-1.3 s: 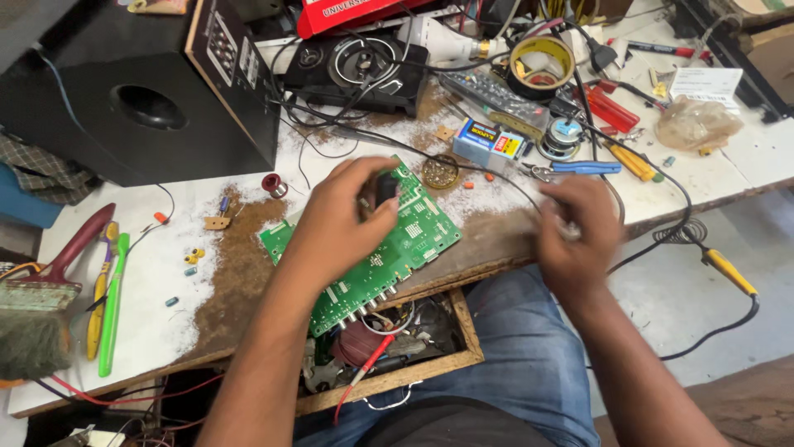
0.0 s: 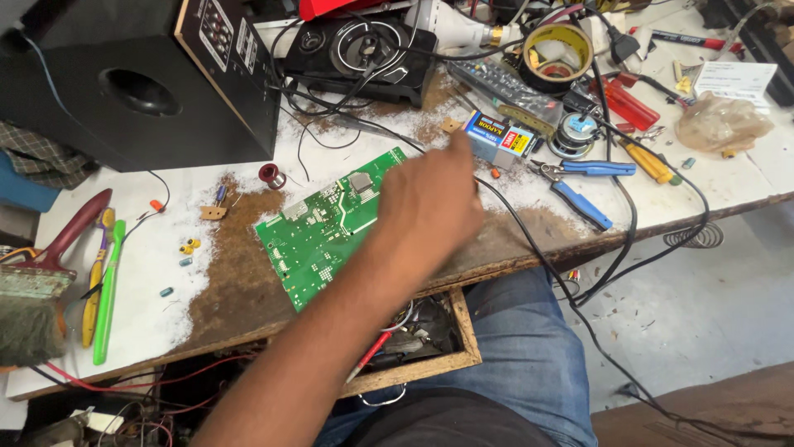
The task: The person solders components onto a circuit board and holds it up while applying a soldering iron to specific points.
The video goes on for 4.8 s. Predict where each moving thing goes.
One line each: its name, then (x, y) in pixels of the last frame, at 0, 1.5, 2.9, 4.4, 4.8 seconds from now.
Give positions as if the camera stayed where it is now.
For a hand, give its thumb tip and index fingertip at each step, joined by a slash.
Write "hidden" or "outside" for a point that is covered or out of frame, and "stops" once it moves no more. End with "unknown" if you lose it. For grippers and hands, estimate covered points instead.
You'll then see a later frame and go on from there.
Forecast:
yellow-handled soldering iron: hidden (685, 254) (583, 266) (568, 243) (566, 218)
large capacitor with multicolored sleeve: hidden (452, 199) (453, 200) hidden (464, 212)
left hand: (462, 193)/(452, 153) (460, 214)/(467, 180) (455, 212)/(463, 180) (464, 205)/(474, 198) (456, 222)/(468, 197)
right hand: (793, 311)/outside (692, 285)/(691, 247) (582, 272)/(618, 259) (563, 246)/(584, 235) (567, 224)/(587, 203)

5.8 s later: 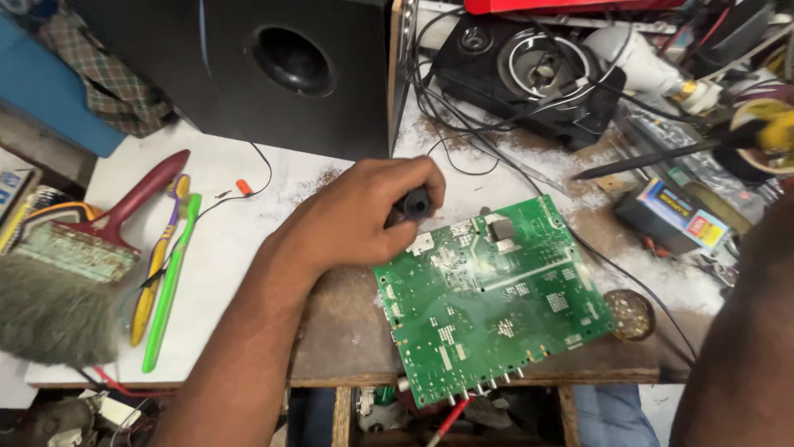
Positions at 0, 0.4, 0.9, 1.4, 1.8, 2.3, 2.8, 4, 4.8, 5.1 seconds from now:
green circuit board: (491, 302) (491, 302) (491, 302) (491, 302) (491, 302) (491, 302) (491, 302) (491, 302) (454, 270) (454, 250)
yellow-handled soldering iron: (635, 219) (573, 160) (555, 181) (541, 181) (535, 185) (538, 212) (532, 215) (549, 203) (552, 233) (577, 280)
large capacitor with multicolored sleeve: (412, 205) (403, 216) (405, 233) (401, 232) (398, 232) (394, 231) (374, 235) (384, 239) (391, 255) (405, 294)
left hand: (415, 228)/(433, 200) (398, 237)/(415, 213) (383, 224)/(410, 209) (404, 193)/(408, 225) (402, 198)/(420, 202) (382, 249)/(400, 230) (376, 256)/(381, 225) (384, 267)/(372, 235) (391, 283)/(374, 261) (416, 320)/(403, 294)

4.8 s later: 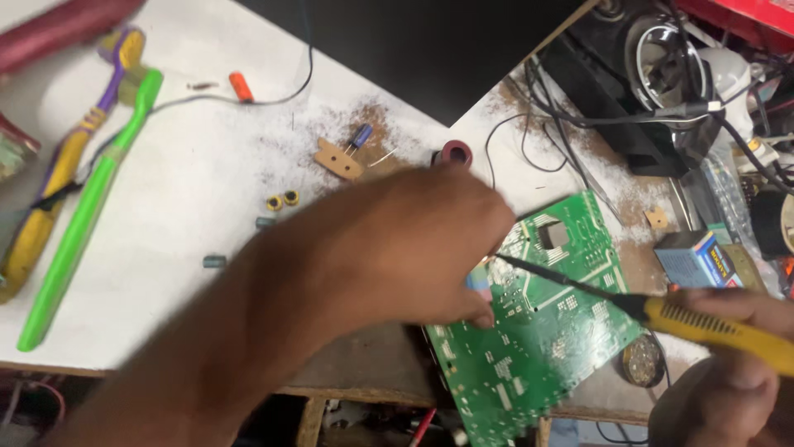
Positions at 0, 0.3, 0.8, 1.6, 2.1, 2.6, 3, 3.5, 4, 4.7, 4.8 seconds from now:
green circuit board: (536, 317) (546, 292) (547, 299) stops
yellow-handled soldering iron: (680, 320) (661, 368) (682, 372) (683, 382) (685, 383) (690, 387) (695, 390) (691, 403) (699, 404) (727, 426) (715, 419)
large capacitor with multicolored sleeve: (479, 282) (478, 338) (490, 382) (474, 327) (474, 340) (477, 349) (482, 362) (483, 365) (489, 371) (486, 362) (488, 360)
left hand: (476, 328)/(440, 275) (501, 391)/(467, 331) (506, 432)/(495, 346) (485, 367)/(483, 289) (483, 380)/(480, 307) (486, 391)/(484, 313) (493, 408)/(488, 320) (491, 413)/(489, 323) (503, 418)/(488, 337) (510, 406)/(471, 335) (512, 405)/(472, 333)
right hand: (757, 353)/(696, 332) (706, 392)/(683, 364) (725, 413)/(712, 387) (737, 438)/(694, 401) (746, 440)/(694, 401) (743, 430)/(699, 397) (750, 428)/(701, 400) (746, 426)/(710, 395) (764, 438)/(715, 401) outside/(720, 408) outside/(718, 407)

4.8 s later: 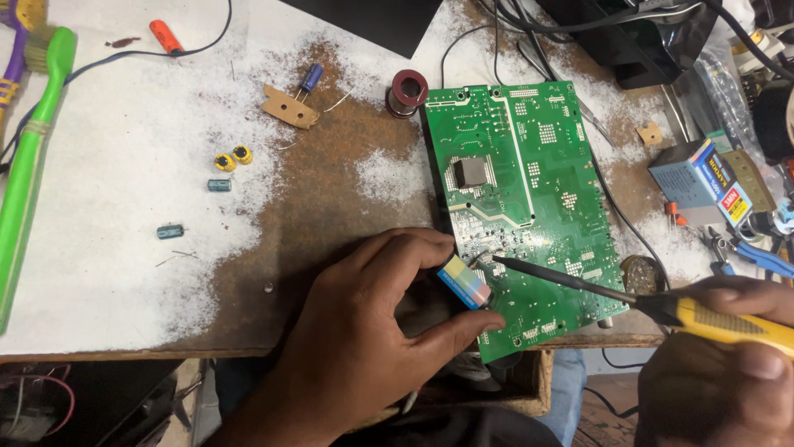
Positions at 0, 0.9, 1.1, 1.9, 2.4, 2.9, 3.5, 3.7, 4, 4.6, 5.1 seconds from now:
yellow-handled soldering iron: (710, 320) (673, 284) (679, 307) (666, 280) (665, 279) (664, 279) (669, 279) (690, 290) (734, 311) (691, 324) (687, 322)
large capacitor with multicolored sleeve: (464, 282) (466, 282) (467, 283) (468, 291) (470, 293) (468, 293) (472, 296) (476, 297) (467, 297) (462, 286) (463, 288)
left hand: (492, 324)/(446, 257) (492, 322)/(450, 248) (494, 325)/(453, 251) (495, 333)/(452, 262) (495, 339)/(454, 266) (493, 339)/(451, 264) (496, 339)/(452, 268) (497, 341)/(457, 264) (493, 342)/(452, 256) (490, 324)/(443, 255) (490, 326)/(446, 259)
right hand: (762, 341)/(714, 309) (748, 326)/(703, 297) (752, 334)/(706, 303) (745, 313)/(701, 284) (741, 312)/(698, 283) (740, 312)/(699, 285) (743, 311)/(705, 286) (759, 321)/(714, 298) (777, 352)/(738, 318) (761, 364)/(714, 344) (757, 361)/(706, 339)

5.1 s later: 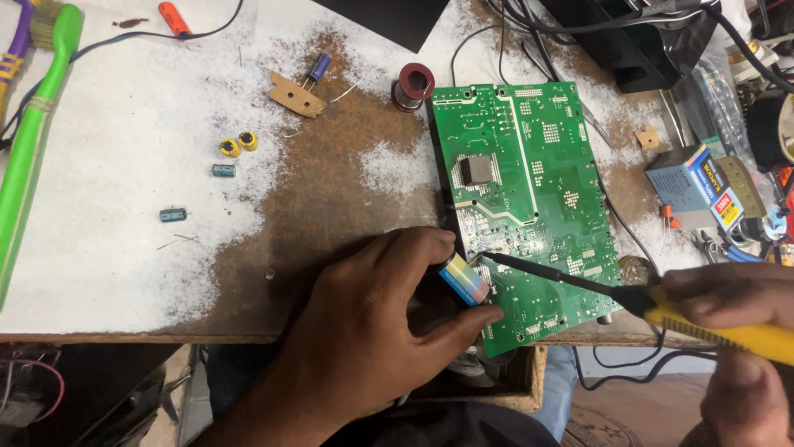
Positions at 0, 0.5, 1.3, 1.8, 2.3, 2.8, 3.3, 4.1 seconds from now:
yellow-handled soldering iron: (682, 315) (682, 311) (676, 296) (682, 301) (685, 297) (714, 307) (693, 303) (673, 265)
large capacitor with multicolored sleeve: (464, 279) (467, 280) (470, 287) (479, 285) stops
left hand: (490, 317)/(447, 251) (493, 318)/(450, 251) (493, 331)/(456, 248) (501, 327)/(464, 243) stops
right hand: (750, 353)/(700, 333) (745, 346)/(699, 331) (741, 331)/(694, 305) (757, 328)/(700, 320) (755, 328)/(707, 315) (773, 342)/(716, 323) (771, 330)/(716, 319) (731, 273)/(683, 244)

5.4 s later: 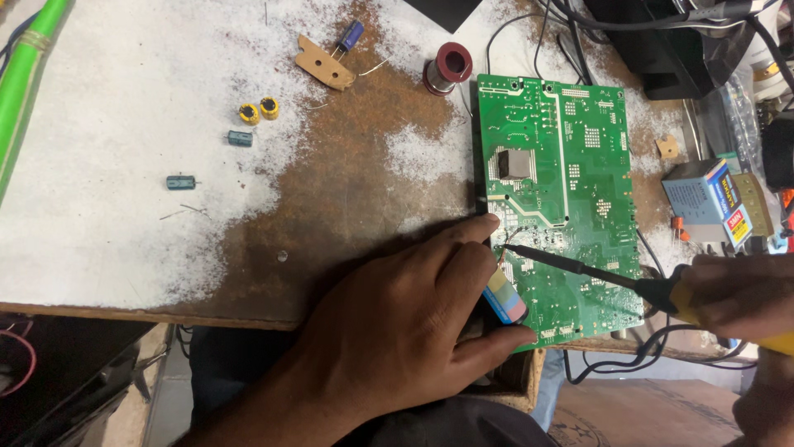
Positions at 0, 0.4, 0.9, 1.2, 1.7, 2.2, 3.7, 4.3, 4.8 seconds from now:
right hand: (713, 331)/(709, 320) (711, 327)/(709, 318) (705, 332)/(706, 327) (700, 324)/(705, 321) (704, 344)/(699, 333) (713, 346)/(710, 316) (688, 370)/(701, 310) (701, 382)/(705, 323) (680, 348)/(694, 303)

